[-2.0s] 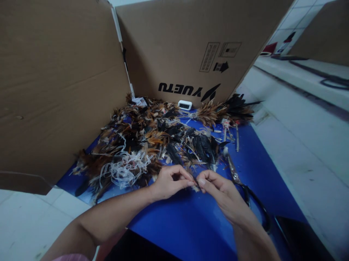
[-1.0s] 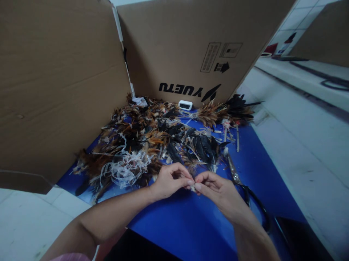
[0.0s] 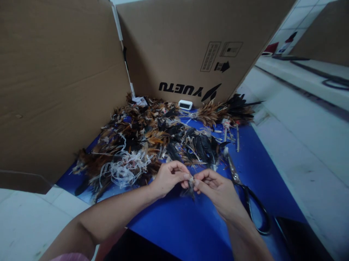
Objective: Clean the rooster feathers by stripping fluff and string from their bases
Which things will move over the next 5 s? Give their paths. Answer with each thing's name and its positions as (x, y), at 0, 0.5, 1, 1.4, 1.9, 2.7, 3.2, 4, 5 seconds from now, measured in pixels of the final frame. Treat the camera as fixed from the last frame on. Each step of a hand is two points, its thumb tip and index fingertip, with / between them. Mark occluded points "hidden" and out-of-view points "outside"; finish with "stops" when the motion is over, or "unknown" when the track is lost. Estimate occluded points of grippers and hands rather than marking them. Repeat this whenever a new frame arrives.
small bunch of brown feathers: (190, 188) (189, 184) (189, 185) (190, 191) (189, 196) (189, 190) (189, 189) (189, 186) (192, 185)
left hand: (192, 176)/(188, 175) (191, 174)/(187, 174) (194, 179)/(186, 173) (194, 184)/(187, 175) (194, 191)/(192, 172) (194, 184)/(195, 176) (194, 182)/(193, 179) (194, 178)/(188, 178) (194, 177)/(190, 177)
right hand: (192, 179)/(196, 182) (192, 179)/(194, 178) (196, 178)/(195, 181) (194, 184)/(194, 185) (190, 188)/(189, 180) (191, 181)/(194, 186) (191, 179)/(194, 186) (194, 176)/(195, 184) (195, 176)/(197, 182)

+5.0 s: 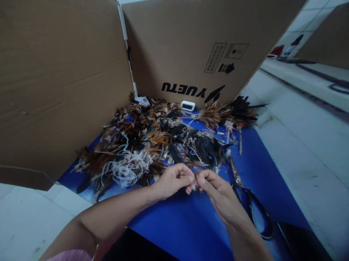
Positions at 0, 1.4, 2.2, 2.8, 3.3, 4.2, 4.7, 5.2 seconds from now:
left hand: (197, 178)/(192, 178) (197, 180)/(192, 180) (199, 184)/(191, 181) (197, 180)/(190, 179) (195, 179)/(187, 173) (192, 175)/(186, 174) (189, 173)/(185, 172) (190, 173)/(184, 171)
right hand: (198, 177)/(200, 184) (199, 178)/(199, 185) (198, 178)/(197, 183) (198, 178)/(198, 185) (195, 180)/(192, 173) (192, 175)/(190, 173) stops

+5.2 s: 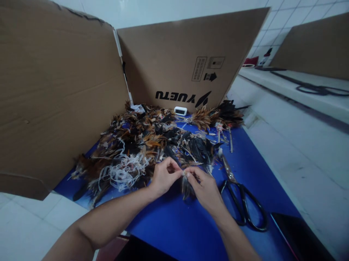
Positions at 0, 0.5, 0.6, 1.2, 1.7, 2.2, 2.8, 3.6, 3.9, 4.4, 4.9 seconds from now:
small bunch of brown feathers: (187, 185) (188, 183) (188, 183) (192, 181) (190, 178) (189, 187) (185, 156) (156, 199) (104, 164) (81, 169) hidden
left hand: (184, 171)/(178, 170) (185, 171)/(178, 170) (185, 171)/(177, 169) (184, 169)/(175, 166) (181, 165)/(173, 163) (188, 174)/(186, 176) (175, 158)/(172, 158) (148, 208)/(145, 206) (96, 186)/(91, 183) (75, 176)/(72, 175) (77, 169)/(77, 171)
right hand: (188, 172)/(184, 173) (191, 170)/(188, 171) (191, 170)/(188, 171) (195, 168)/(193, 169) (196, 167)/(194, 170) (188, 172)/(187, 174) (203, 164)/(201, 164) (194, 171)/(191, 171) (191, 173)/(188, 173) (190, 175)/(187, 176) (196, 171)/(193, 172)

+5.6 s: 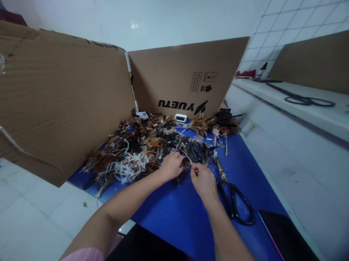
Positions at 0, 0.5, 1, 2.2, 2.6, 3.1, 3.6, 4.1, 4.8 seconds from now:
brown feather with fluffy base: hidden (187, 163) (190, 164) (204, 153) (185, 164) (186, 165) (196, 160) (196, 160) (175, 151)
left hand: (186, 167)/(185, 161) (182, 158)/(183, 161) (183, 161)/(184, 164) (185, 161)/(186, 161) (185, 157)/(185, 167) (184, 158)/(186, 164) (190, 167)/(189, 165) (190, 167)/(190, 170) (175, 149)/(174, 153)
right hand: (195, 170)/(192, 171) (196, 166)/(196, 164) (198, 160)/(196, 160) (204, 160)/(205, 157) (187, 165)/(187, 163) (185, 169)/(184, 167) (187, 164)/(190, 166) (189, 164)/(191, 167) (186, 168)/(185, 166)

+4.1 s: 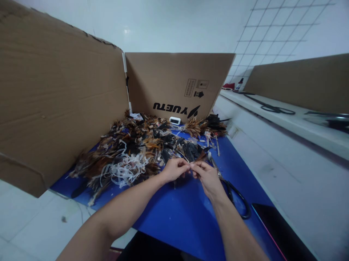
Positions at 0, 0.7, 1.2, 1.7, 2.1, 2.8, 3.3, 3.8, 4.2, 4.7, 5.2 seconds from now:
brown feather with fluffy base: (196, 159) (175, 152) (176, 152) (182, 152) (184, 154) (189, 153) (190, 153) (189, 154) (189, 154) (191, 157) (192, 158)
dark brown feather: hidden hidden (187, 160) (196, 157) (206, 155) (196, 161) hidden hidden hidden hidden hidden
left hand: (191, 166)/(190, 170) (175, 149)/(174, 153) (176, 150)/(175, 155) (181, 154)/(180, 160) (183, 155)/(182, 160) (189, 161)/(186, 167) (190, 163)/(186, 167) (191, 164)/(187, 169) (191, 164)/(187, 169) (192, 166)/(187, 172) (193, 166)/(190, 171)
right hand: (191, 163)/(192, 167) (185, 169)/(184, 167) (188, 165)/(189, 168) (194, 161)/(198, 160) (203, 159)/(206, 158) (190, 164)/(191, 162) (190, 165)/(191, 165) (190, 166)/(192, 166) (191, 165)/(192, 162) (191, 166)/(191, 167) (191, 164)/(193, 167)

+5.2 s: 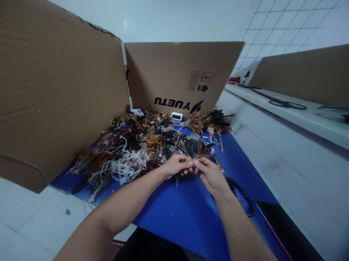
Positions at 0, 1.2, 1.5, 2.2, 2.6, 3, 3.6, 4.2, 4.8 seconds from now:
brown feather with fluffy base: (195, 154) (178, 143) (179, 143) (176, 140) (177, 140) (185, 144) (191, 153) stops
long thin black feather: hidden hidden (188, 172) (190, 159) (190, 158) (194, 158) (216, 151) stops
left hand: (196, 163)/(192, 168) (179, 146)/(179, 150) (180, 146)/(179, 150) (178, 144)/(178, 148) (179, 145)/(179, 149) (186, 152)/(186, 156) (194, 160)/(190, 167) stops
right hand: (194, 161)/(196, 164) (187, 173)/(190, 173) (190, 174)/(190, 176) (194, 166)/(193, 168) (194, 160)/(197, 158) (194, 161)/(197, 158) (196, 159)/(198, 159) (194, 160)/(196, 161) (192, 161)/(194, 161)

